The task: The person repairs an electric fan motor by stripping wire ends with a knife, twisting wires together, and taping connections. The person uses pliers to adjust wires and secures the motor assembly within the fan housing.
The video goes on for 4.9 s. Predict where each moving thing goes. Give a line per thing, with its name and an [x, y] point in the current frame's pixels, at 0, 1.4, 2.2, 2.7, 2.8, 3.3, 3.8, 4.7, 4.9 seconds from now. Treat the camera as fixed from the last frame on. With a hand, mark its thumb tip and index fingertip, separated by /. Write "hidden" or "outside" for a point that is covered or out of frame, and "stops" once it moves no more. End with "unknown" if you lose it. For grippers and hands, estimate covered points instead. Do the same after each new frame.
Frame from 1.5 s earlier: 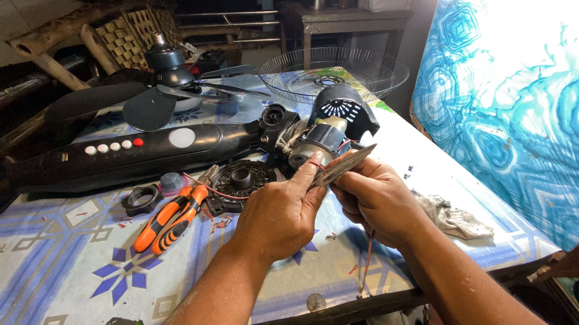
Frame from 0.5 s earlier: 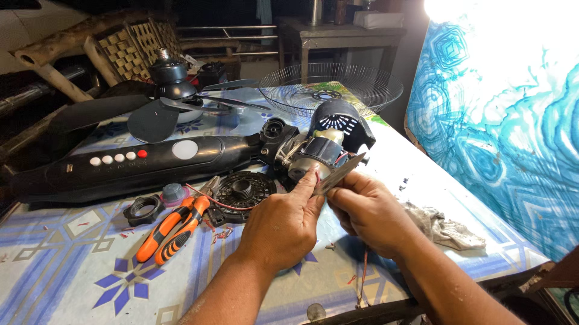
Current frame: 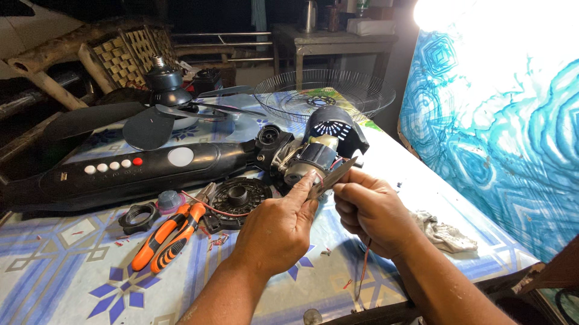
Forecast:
steel knife: [335, 176] [337, 177] [335, 171] [307, 159] [312, 161] [338, 178] stops
red electrical wire: [367, 251] [364, 253] [360, 248] [357, 251] [357, 251] [362, 252] [372, 258] [378, 260] [376, 260]
left hand: [312, 203]/[310, 174] [319, 204]/[312, 154] [318, 200]/[325, 168] [300, 180]/[299, 151] [306, 188]/[295, 151] [320, 200]/[320, 172] [320, 202]/[319, 164] [323, 202]/[313, 156] [321, 203]/[311, 159]
right hand: [340, 186]/[329, 185] [332, 185]/[323, 188] [332, 185]/[325, 184] [329, 188]/[320, 193] [331, 184]/[321, 186] [329, 189]/[322, 187] [333, 188]/[324, 194] [329, 186]/[320, 190] [332, 187]/[320, 187]

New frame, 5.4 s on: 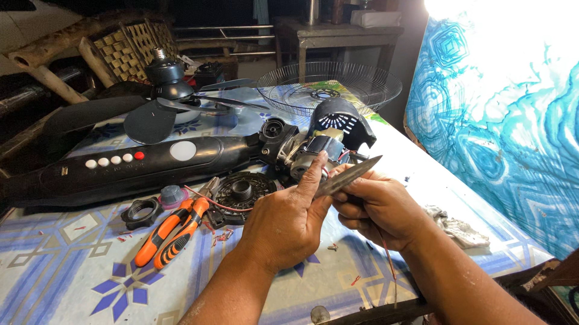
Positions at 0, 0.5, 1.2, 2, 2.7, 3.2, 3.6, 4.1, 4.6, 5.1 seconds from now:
steel knife: [346, 177] [341, 173] [341, 173] [342, 169] [342, 169] [342, 172] [332, 164] [341, 172] [343, 168] [345, 168]
red electrical wire: [385, 248] [372, 247] [377, 247] [377, 246] [367, 252] [374, 254] [376, 253] [384, 256] [378, 245] [381, 245]
left hand: [332, 200]/[323, 150] [326, 198]/[316, 149] [325, 192]/[306, 143] [324, 193]/[327, 157] [326, 195]/[327, 161] [327, 197]/[319, 152] [316, 191]/[306, 151] [327, 195]/[316, 151] [326, 192]/[323, 150] [326, 191]/[330, 156]
right hand: [345, 175]/[341, 188] [338, 177]/[328, 178] [339, 175]/[326, 176] [340, 180]/[334, 184] [336, 184]/[331, 171] [337, 176]/[323, 177] [337, 177]/[325, 182] [338, 177]/[327, 179] [340, 175]/[332, 179] [340, 176]/[335, 181]

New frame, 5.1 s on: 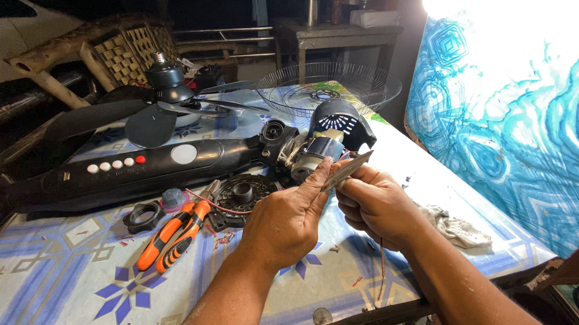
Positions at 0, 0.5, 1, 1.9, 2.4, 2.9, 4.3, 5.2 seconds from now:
steel knife: [345, 172] [343, 172] [330, 178] [293, 165] [293, 157] [347, 169] [348, 175] [292, 162]
left hand: [326, 195]/[330, 160] [325, 197]/[328, 160] [322, 192]/[324, 159] [313, 177]/[312, 187] [310, 174]/[309, 190] [328, 193]/[320, 193] [327, 195]/[312, 206] [314, 178]/[309, 183]
right hand: [340, 179]/[335, 184] [344, 181]/[337, 179] [346, 182]/[347, 184] [326, 192]/[319, 195] [324, 192]/[318, 187] [343, 170]/[334, 173] [355, 179]/[344, 174] [339, 181]/[332, 181]

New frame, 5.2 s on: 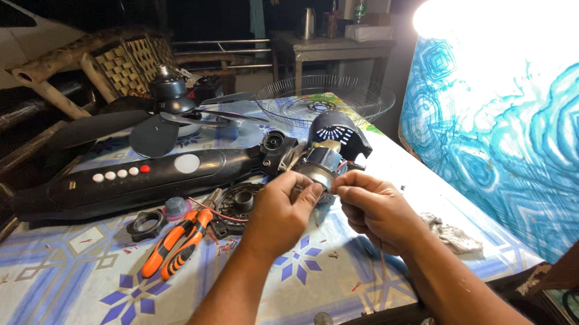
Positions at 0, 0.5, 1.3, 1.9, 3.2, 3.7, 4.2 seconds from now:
steel knife: [297, 172] [296, 169] [298, 154] [292, 153] [348, 182] [349, 179] [346, 176]
red electrical wire: [382, 251] [372, 263] [368, 252] [364, 252] [357, 248] stops
left hand: [318, 187]/[312, 191] [318, 188]/[318, 196] [319, 185]/[320, 193] [317, 185]/[317, 188] [327, 204]/[326, 203] [327, 203]/[325, 206] [325, 196]/[322, 199]
right hand: [341, 190]/[335, 189] [328, 199]/[324, 201] [333, 194]/[329, 198] [337, 184]/[328, 194] [342, 183]/[336, 185] [340, 185]/[333, 185] [340, 188]/[331, 189]

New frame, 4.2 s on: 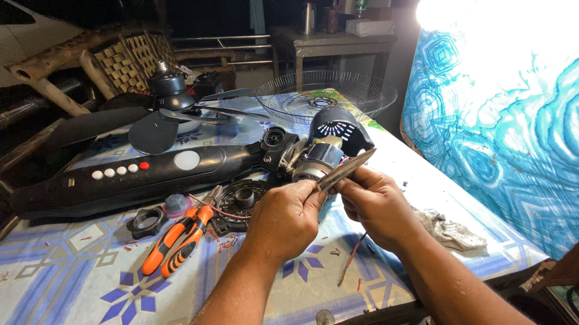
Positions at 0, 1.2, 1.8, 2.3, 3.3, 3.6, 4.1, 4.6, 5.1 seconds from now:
steel knife: [344, 170] [302, 154] [297, 148] [268, 151] [278, 166] [278, 156] hidden hidden hidden
red electrical wire: [357, 245] [363, 257] [359, 260] [356, 256] [338, 176] [329, 173] [329, 154] [283, 183] [271, 173]
left hand: [322, 190]/[320, 194] [314, 187]/[313, 189] [299, 185]/[302, 190] [283, 173]/[285, 180] [265, 196]/[256, 195] [266, 168]/[256, 159] [317, 158]/[323, 165] [270, 142]/[277, 143] [252, 132]/[258, 134]
right hand: [338, 182]/[329, 183] [327, 195]/[320, 194] [317, 199]/[311, 197] [324, 196]/[317, 193] [344, 137]/[335, 131] [348, 142]/[342, 142] [356, 139]/[353, 149] [314, 160]/[313, 162] [282, 209]/[281, 192]

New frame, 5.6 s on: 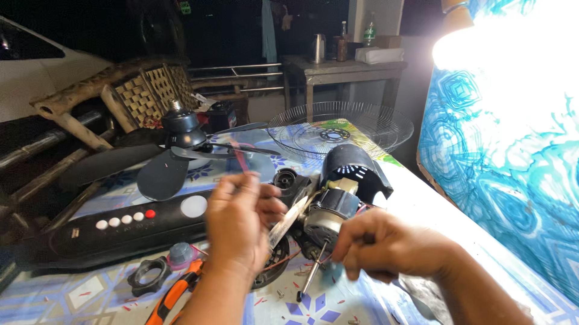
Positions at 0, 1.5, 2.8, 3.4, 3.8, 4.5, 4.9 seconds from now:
red electrical wire: [242, 165] [313, 213] [301, 200] [310, 225] [312, 234] [315, 227] [313, 204]
fan motor with black housing: [334, 209] [337, 215] [340, 197] [334, 214] [334, 216] [337, 216] [329, 221]
left hand: [251, 173]/[257, 176] [302, 228]/[309, 233] [303, 209]/[306, 226] [296, 238]/[296, 241] [299, 250]/[301, 256] [312, 230]/[312, 240] [302, 220]/[309, 221]
right hand: [353, 260]/[343, 262] [337, 226]/[339, 187] [304, 249]/[300, 230] [327, 234]/[327, 195] [333, 227]/[333, 193] [335, 221]/[337, 191] [327, 228]/[329, 188]

